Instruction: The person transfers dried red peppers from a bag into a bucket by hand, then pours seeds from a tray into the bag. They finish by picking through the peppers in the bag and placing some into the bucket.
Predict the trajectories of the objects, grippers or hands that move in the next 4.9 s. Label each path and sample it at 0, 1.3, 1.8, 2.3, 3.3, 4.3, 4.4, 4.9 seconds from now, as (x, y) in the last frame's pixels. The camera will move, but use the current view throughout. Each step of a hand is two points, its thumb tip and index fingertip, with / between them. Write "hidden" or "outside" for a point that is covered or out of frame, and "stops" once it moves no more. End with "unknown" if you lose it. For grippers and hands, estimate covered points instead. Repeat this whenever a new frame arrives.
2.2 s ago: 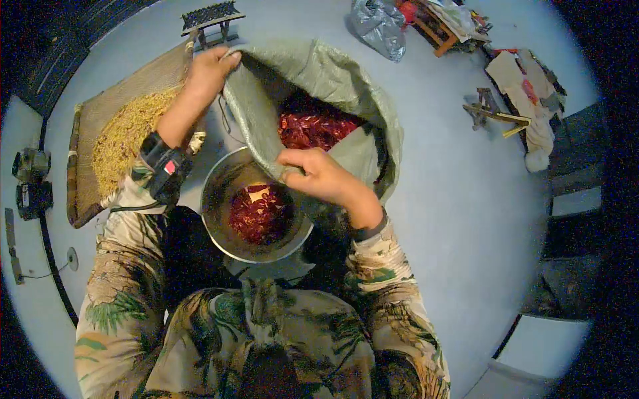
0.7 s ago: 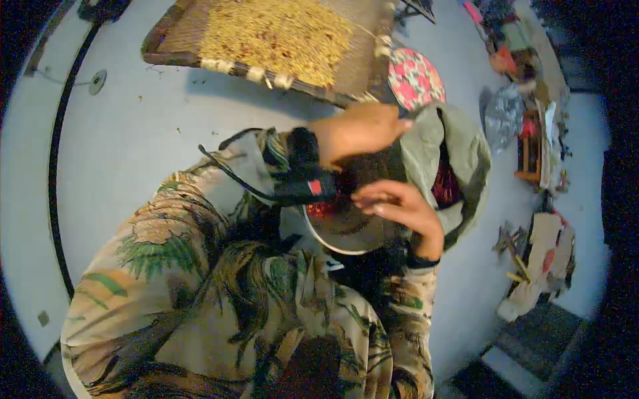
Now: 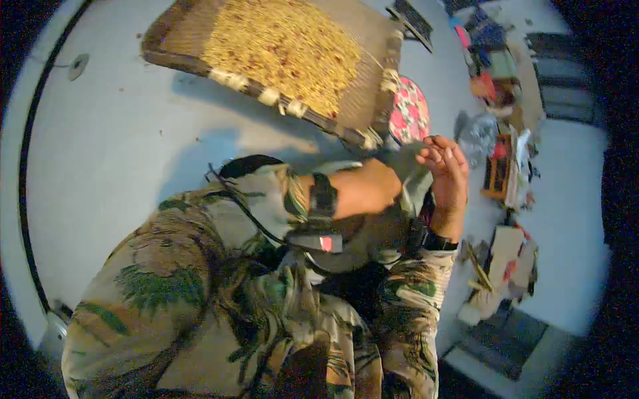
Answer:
handful of yellow pepper seeds: hidden hidden hidden hidden (344, 72) (452, 222) (443, 224) hidden
left hand: (388, 201)/(380, 195) (357, 224)/(356, 222) (323, 265)/(326, 260) (350, 235)/(349, 227) (335, 215)/(335, 211) (342, 216)/(339, 203) stops
right hand: (449, 151)/(436, 138) (339, 73)/(339, 61) (282, 66)/(277, 52) (311, 49)/(315, 34) (344, 55)/(341, 58) (458, 222)/(455, 210) (444, 225)/(450, 214) (458, 216)/(452, 207)

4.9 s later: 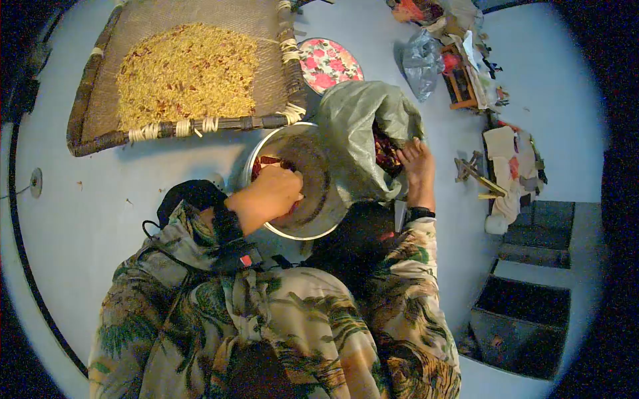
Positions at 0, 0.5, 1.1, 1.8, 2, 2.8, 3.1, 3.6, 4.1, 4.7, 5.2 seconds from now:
handful of yellow pepper seeds: hidden hidden hidden hidden hidden hidden (224, 90) (245, 52) (267, 66) (356, 78) (398, 153)
left hand: (301, 198)/(291, 188) (294, 197)/(284, 190) (279, 206)/(282, 199) (279, 204)/(282, 197) (281, 204)/(283, 197) (284, 202)/(286, 195) (287, 198)/(289, 191) (282, 195)/(282, 190) (280, 188)/(278, 185) (286, 184)/(279, 181) (293, 190)/(282, 180)
right hand: (422, 142)/(414, 137) (278, 46)/(275, 41) (217, 85)/(227, 62) (168, 99)/(156, 88) (196, 83)/(193, 67) (213, 115)/(199, 94) (224, 100)/(221, 92) (240, 36)/(239, 36) (269, 43)/(264, 45) (368, 56)/(356, 59) (421, 151)/(423, 137)

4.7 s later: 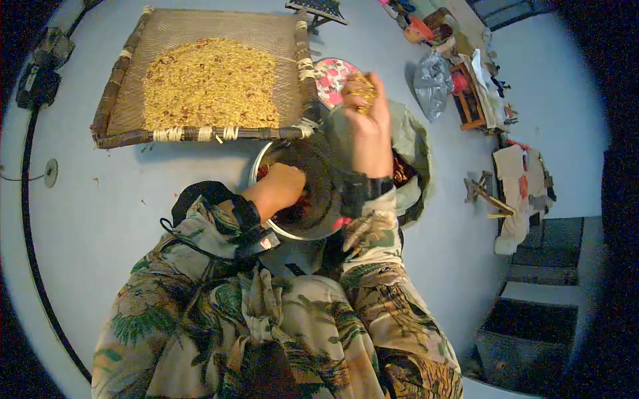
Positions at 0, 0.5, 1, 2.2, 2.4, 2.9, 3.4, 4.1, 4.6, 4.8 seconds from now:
handful of yellow pepper seeds: (363, 94) (404, 166) hidden hidden hidden hidden hidden hidden hidden hidden
handful of yellow pepper seeds: hidden hidden hidden hidden hidden hidden (249, 82) (379, 100) (396, 165) (397, 163)
left hand: (298, 191)/(292, 188) (304, 197)/(295, 188) (307, 201)/(299, 195) (277, 200)/(272, 192) (277, 199)/(269, 191) (267, 196)/(266, 191) (288, 206)/(286, 199) (296, 202)/(290, 198) (303, 201)/(294, 195) (299, 199)/(294, 194)
right hand: (374, 73)/(363, 76) (426, 164)/(428, 151) (423, 118)/(406, 114) (215, 82)/(226, 64) (199, 103)/(201, 77) (216, 127)/(204, 114) (240, 73)/(241, 75) (382, 91)/(378, 85) (416, 158)/(409, 155) (416, 164)/(413, 156)

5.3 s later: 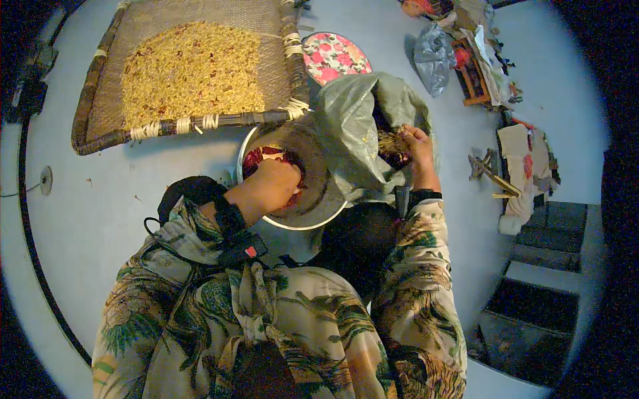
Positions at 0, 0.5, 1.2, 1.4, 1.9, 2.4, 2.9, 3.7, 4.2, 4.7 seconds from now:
green woven sack of dried peppers: (371, 137) (371, 132) (342, 81) (342, 81) (342, 81) (342, 81) (342, 81) (342, 81) (342, 81) (372, 143)
handful of yellow pepper seeds: hidden hidden hidden hidden hidden hidden (224, 105) (334, 52) (402, 149) hidden
left hand: (290, 187)/(286, 183) (294, 192)/(286, 185) (279, 204)/(280, 194) (282, 203)/(282, 194) (279, 208)/(281, 197) (275, 207)/(279, 196) (276, 208)/(280, 196) (302, 205)/(302, 201) (304, 199)/(295, 192) (310, 203)/(301, 196)
right hand: (404, 131)/(401, 127) (412, 124)/(409, 116) (234, 105)/(242, 78) (223, 109)/(230, 87) (201, 72)/(208, 53) (184, 119)/(179, 108) (227, 113)/(220, 107) (329, 34)/(328, 37) (431, 137)/(422, 133) (420, 126)/(415, 127)

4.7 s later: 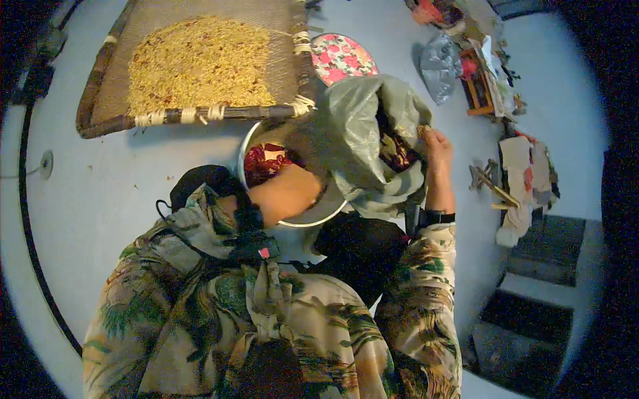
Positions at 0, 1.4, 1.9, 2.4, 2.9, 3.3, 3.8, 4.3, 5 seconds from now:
green woven sack of dried peppers: (375, 145) (408, 107) stops
handful of yellow pepper seeds: hidden hidden hidden hidden hidden (226, 96) (246, 68) (299, 54) (393, 154)
left hand: (310, 200)/(302, 193) (271, 204)/(272, 195) (272, 206)/(271, 196) (271, 205)/(270, 195) (279, 197)/(276, 187) (269, 197)/(267, 190) (286, 202)/(287, 193) (298, 195)/(299, 188) (349, 155)/(326, 141)
right hand: (424, 131)/(419, 131) (230, 50)/(236, 29) (210, 88)/(204, 80) (207, 78)/(213, 62) (213, 109)/(216, 98) (216, 108)/(220, 106) (229, 61)/(237, 65) (296, 31)/(295, 39) (418, 142)/(412, 136)

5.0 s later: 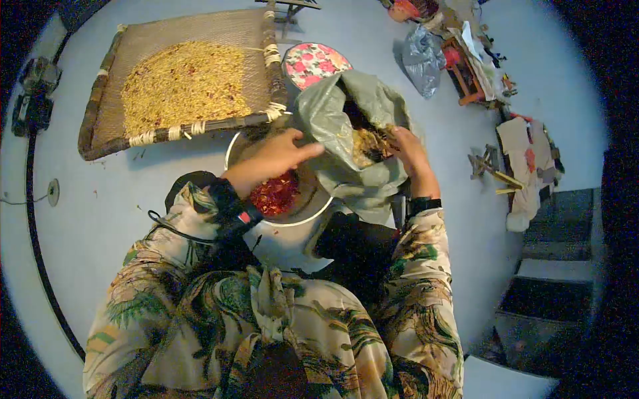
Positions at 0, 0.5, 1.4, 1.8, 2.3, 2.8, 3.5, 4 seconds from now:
green woven sack of dried peppers: (359, 140) (382, 130) (377, 128) (377, 137) (411, 142) (384, 143) (388, 146) (390, 148)
left hand: (318, 149)/(300, 141) (356, 137)/(360, 123) (365, 139)/(365, 120) (373, 136)/(371, 117) (414, 135)/(416, 116) (368, 124)/(369, 114) (349, 112)/(349, 105) (351, 109)/(337, 74)
right hand: (394, 129)/(388, 125) (354, 146)/(349, 135) (371, 163)/(365, 145) (395, 131)/(401, 120) (427, 132)/(440, 125) (401, 177)/(406, 176) (406, 209)/(411, 213) (452, 194)/(447, 189)

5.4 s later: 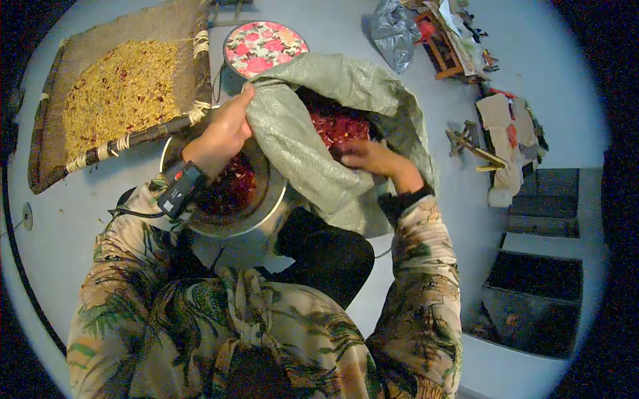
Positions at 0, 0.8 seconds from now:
green woven sack of dried peppers: (339, 138) (315, 116)
left hand: (250, 85)/(272, 90) (260, 86)/(257, 81)
right hand: (345, 163)/(345, 150) (332, 76)/(337, 63)

